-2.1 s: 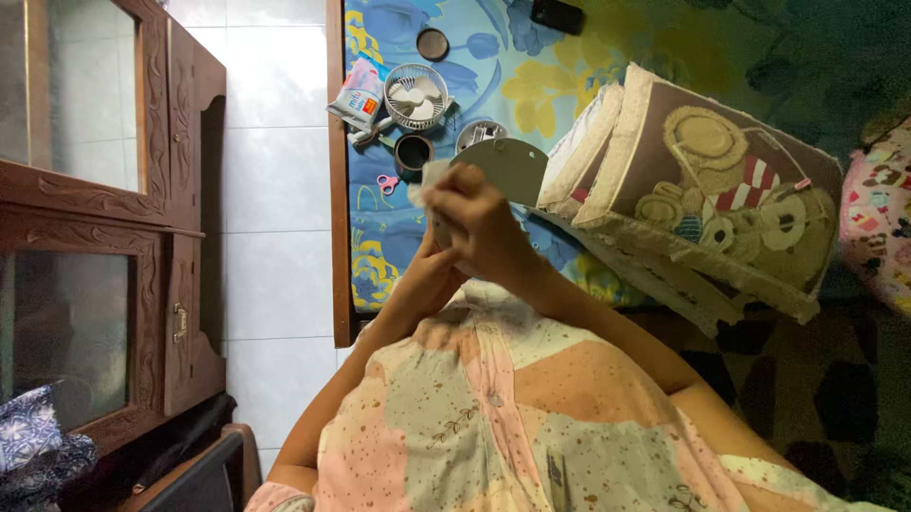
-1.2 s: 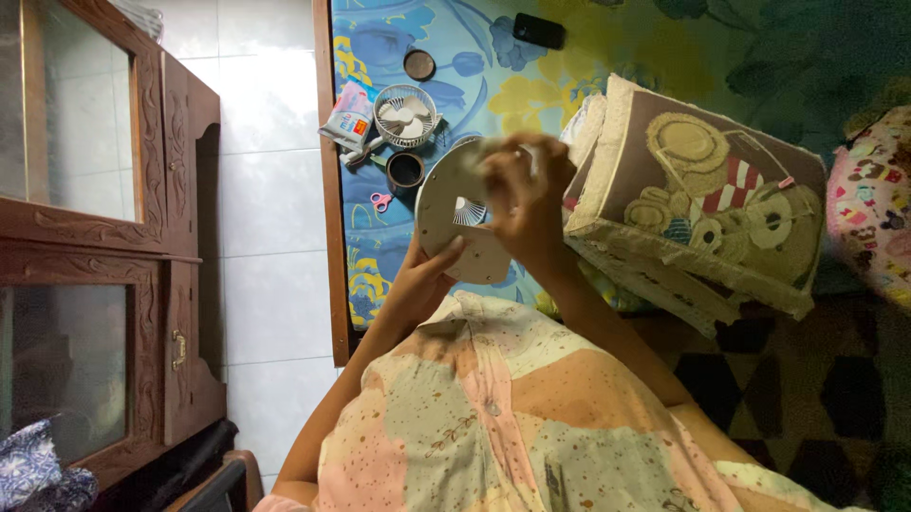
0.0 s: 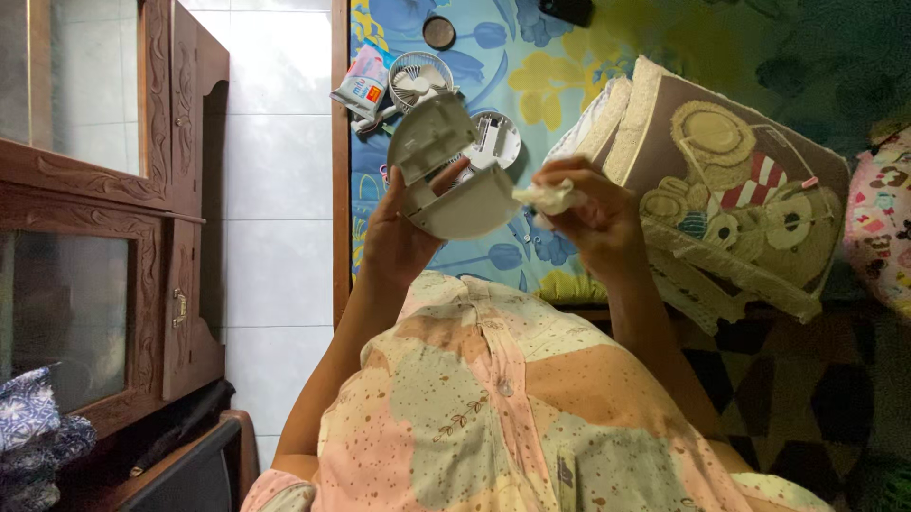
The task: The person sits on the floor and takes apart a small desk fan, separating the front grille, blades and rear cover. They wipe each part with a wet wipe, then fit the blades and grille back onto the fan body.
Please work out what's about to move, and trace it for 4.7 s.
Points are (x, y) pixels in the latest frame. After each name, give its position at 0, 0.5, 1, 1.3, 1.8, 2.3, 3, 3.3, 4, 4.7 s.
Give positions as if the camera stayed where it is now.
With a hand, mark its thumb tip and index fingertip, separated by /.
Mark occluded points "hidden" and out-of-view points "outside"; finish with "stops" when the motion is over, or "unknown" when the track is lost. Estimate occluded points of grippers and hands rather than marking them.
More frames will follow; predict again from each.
round slotted fan base plate: (448, 168) (450, 167) (440, 162) (447, 165) (465, 163) (482, 212) (481, 223) (459, 201) (468, 206) (471, 206)
white wet wipe: (549, 196) (481, 185) (476, 209) (464, 223) (509, 146) (494, 151) (514, 156) (550, 138) (523, 170) (493, 163)
left hand: (390, 166)/(443, 150) (405, 175)/(452, 159) (382, 170)/(439, 152) (392, 170)/(448, 154) (441, 193)/(460, 163) (460, 207)/(459, 164) (468, 220)/(473, 178) (438, 195)/(442, 163) (453, 206)/(449, 163) (453, 203)/(454, 163)
right hand: (540, 209)/(535, 190) (492, 201)/(482, 183) (512, 225)/(477, 221) (496, 234)/(464, 235) (535, 157)/(519, 142) (509, 156)/(502, 145) (520, 155)/(524, 153) (578, 139)/(585, 133) (503, 170)/(520, 166) (508, 188)/(494, 161)

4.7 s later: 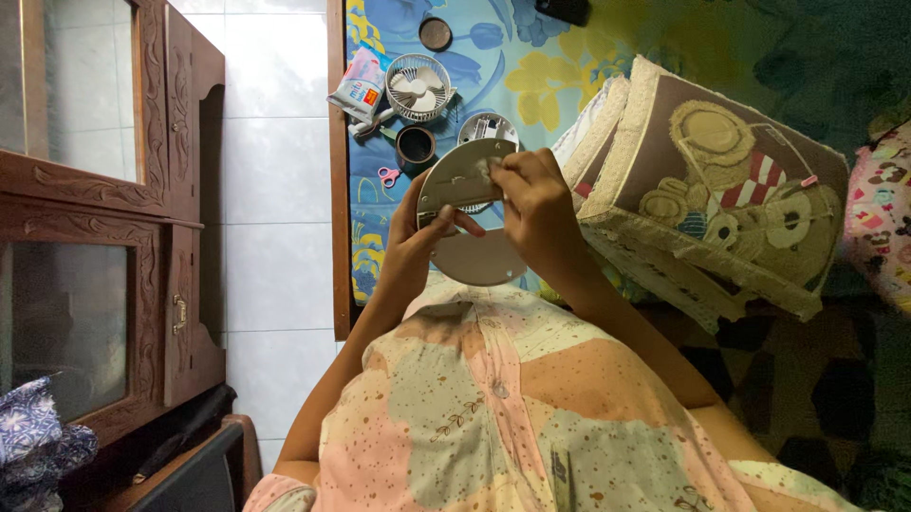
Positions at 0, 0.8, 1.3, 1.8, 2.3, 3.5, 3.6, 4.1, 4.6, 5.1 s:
round slotted fan base plate: (471, 212) (478, 226) (471, 213) (484, 215) (470, 198) (484, 200) (490, 197) (435, 176) (404, 158) (422, 172)
white wet wipe: (492, 169) (453, 210) (472, 183) (435, 200) (459, 200) (520, 150) (522, 143) (499, 159) (495, 154) (445, 210)
left hand: (453, 209)/(453, 169) (473, 242)/(463, 178) (455, 220)/(457, 179) (463, 226)/(469, 190) (451, 225)/(459, 202) (489, 202)/(465, 144) (482, 179)/(464, 169) (396, 150)/(398, 155) (357, 163)/(364, 141) (379, 158)/(388, 147)
right hand: (508, 193)/(493, 167) (478, 237)/(467, 213) (491, 203)/(479, 181) (463, 201)/(447, 188) (493, 193)/(463, 174) (516, 167)/(515, 159) (506, 155)/(507, 147) (503, 187)/(502, 171) (504, 170)/(503, 146) (476, 230)/(450, 218)

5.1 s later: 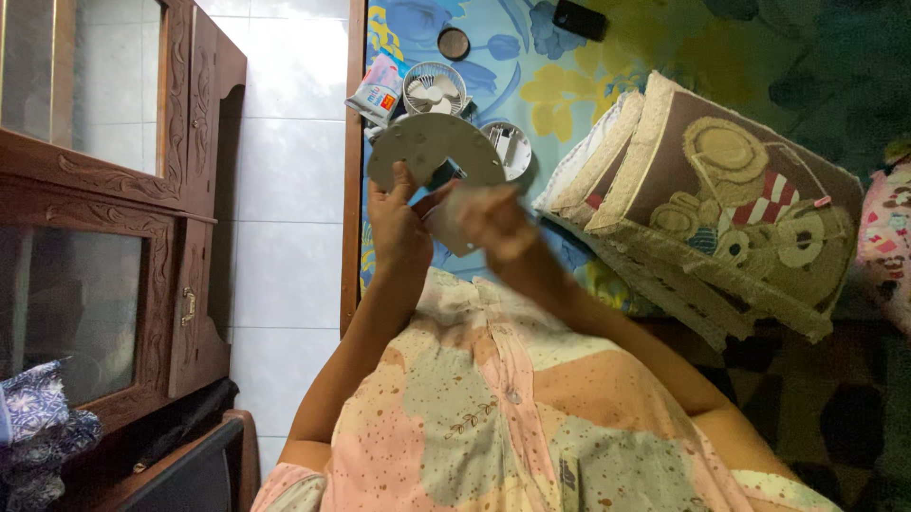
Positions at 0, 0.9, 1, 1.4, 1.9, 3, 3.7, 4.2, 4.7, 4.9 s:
round slotted fan base plate: (437, 175) (416, 143) (413, 149) (463, 171) (444, 175) (470, 167) (470, 161) (487, 158) (500, 163) (500, 162)
white wet wipe: (458, 213) hidden hidden hidden (506, 218) (452, 223) (476, 192) (458, 215) (476, 226) (473, 229)
left hand: (396, 159)/(405, 150) (414, 183)/(429, 170) (377, 156)/(406, 143) (395, 166)/(468, 161) (376, 168)/(422, 152) (420, 185)/(465, 171) (411, 171)/(462, 150) (428, 165)/(486, 160) (432, 164)/(470, 155) (436, 172)/(467, 165)
right hand: (488, 234)/(463, 221) (449, 258)/(441, 243) (477, 225)/(475, 211) (495, 221)/(485, 209) (524, 244)/(518, 234) (461, 211)/(464, 205) (476, 186)/(476, 154) (462, 216)/(456, 190) (488, 228)/(460, 202) (489, 228)/(456, 205)

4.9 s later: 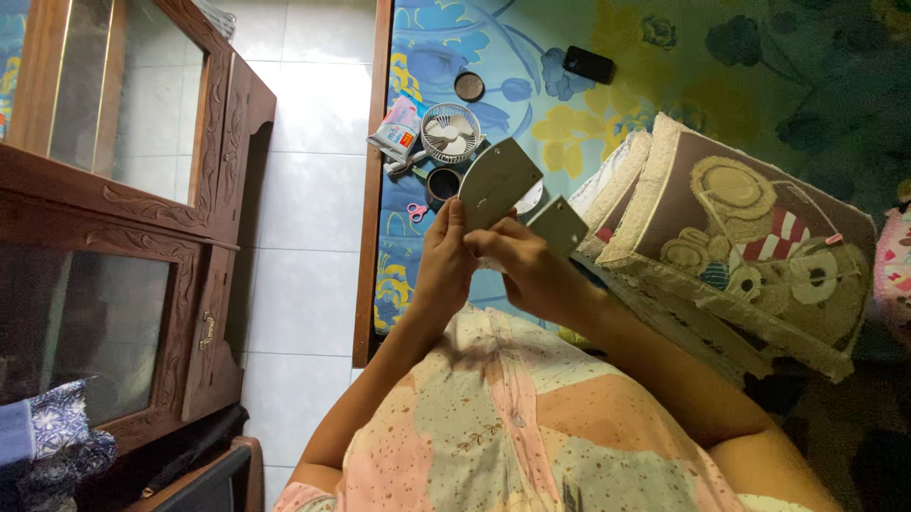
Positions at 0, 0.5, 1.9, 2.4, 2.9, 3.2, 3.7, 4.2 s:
round slotted fan base plate: (512, 199) (486, 239) (456, 198) (459, 198) (469, 207) (476, 203) (493, 219) (490, 226)
white wet wipe: (487, 262) (527, 237) (509, 246) (474, 270) (546, 225) (496, 251) (490, 250) (538, 219)
left hand: (452, 207)/(481, 201) (430, 210)/(449, 216) (407, 209)/(418, 197) (405, 209)/(418, 199) (412, 208)/(423, 199) (427, 213)/(435, 204) (470, 230)/(463, 198) (467, 239)/(453, 196)
right hand: (501, 261)/(471, 239) (538, 244)/(515, 229) (517, 251)/(501, 234) (500, 269)/(478, 256) (546, 208)/(529, 195) (493, 245)/(490, 243) (502, 273)/(494, 264) (536, 233)/(526, 210)

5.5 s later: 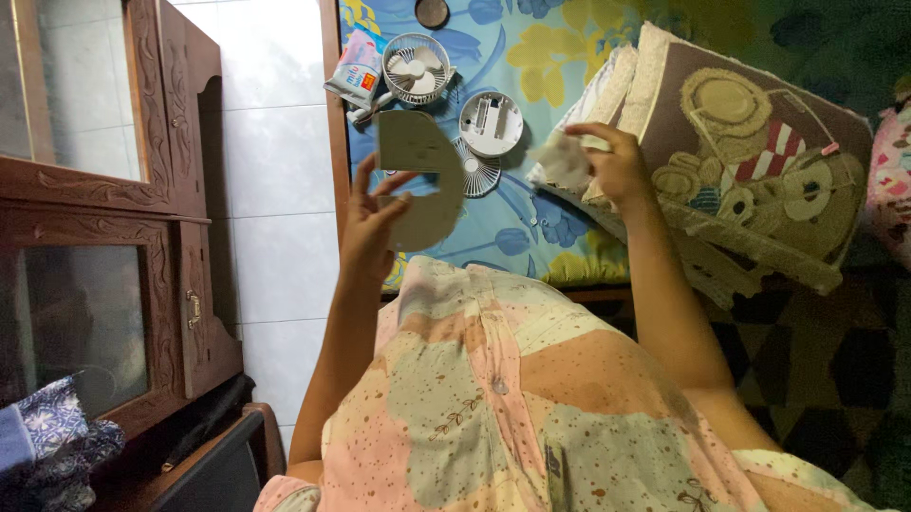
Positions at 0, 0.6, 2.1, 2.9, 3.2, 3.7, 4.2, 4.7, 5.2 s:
round slotted fan base plate: (423, 181) (508, 236) (486, 247) stops
white wet wipe: (561, 161) (550, 251) (508, 253) (493, 249) (443, 249) (355, 283) (375, 266) (412, 143) (406, 126)
left hand: (412, 197)/(385, 147) (461, 256)/(515, 236) (439, 290)/(438, 270) (417, 293)/(415, 276) (386, 301)/(385, 285) (258, 297)/(265, 284) (248, 267)/(258, 256) (324, 159)/(331, 153) (348, 143)/(355, 142)
right hand: (584, 157)/(570, 137) (552, 207)/(540, 226) (537, 203)/(500, 224) (493, 228)/(487, 215) (448, 231)/(444, 219) (353, 259)/(353, 249) (380, 224)/(370, 230) (417, 104)/(413, 109) (419, 109)/(424, 135)

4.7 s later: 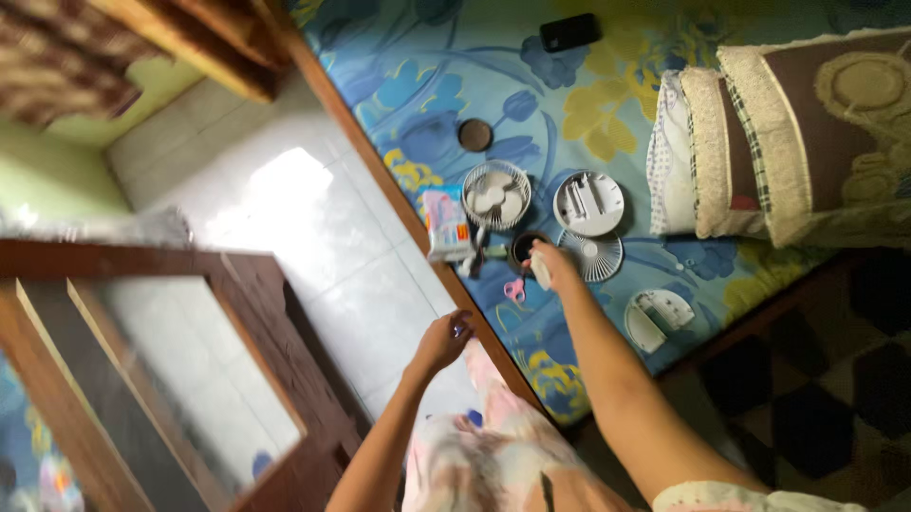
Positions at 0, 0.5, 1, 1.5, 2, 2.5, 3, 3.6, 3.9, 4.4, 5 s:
white wet wipe: (541, 266) (522, 251) (504, 237) (585, 247) (611, 381) (664, 313) (572, 270) (551, 257) (584, 288) (535, 280) (552, 321)
white fan head with blades and rear grille: (497, 195) (497, 195) (493, 190) (587, 153) (591, 262) (579, 286) (565, 288) (552, 278) (549, 281) (545, 294) (527, 281)
left hand: (473, 326)/(470, 314) (473, 293)/(473, 286) (434, 306)/(435, 301) (486, 252)/(480, 230) (538, 271)/(551, 261) (535, 297)/(535, 282) (524, 300)/(519, 275) (512, 297)/(504, 275) (508, 297)/(502, 275) (500, 321)/(500, 286) (488, 310)/(482, 285)
right hand: (528, 228)/(522, 233) (507, 221)/(521, 240) (515, 202)/(519, 215) (612, 213)/(606, 224) (622, 339)/(626, 341) (703, 321)/(684, 273) (593, 264)/(576, 256) (578, 253)/(572, 246) (598, 290)/(580, 284) (561, 301)/(540, 286) (564, 342)/(547, 332)

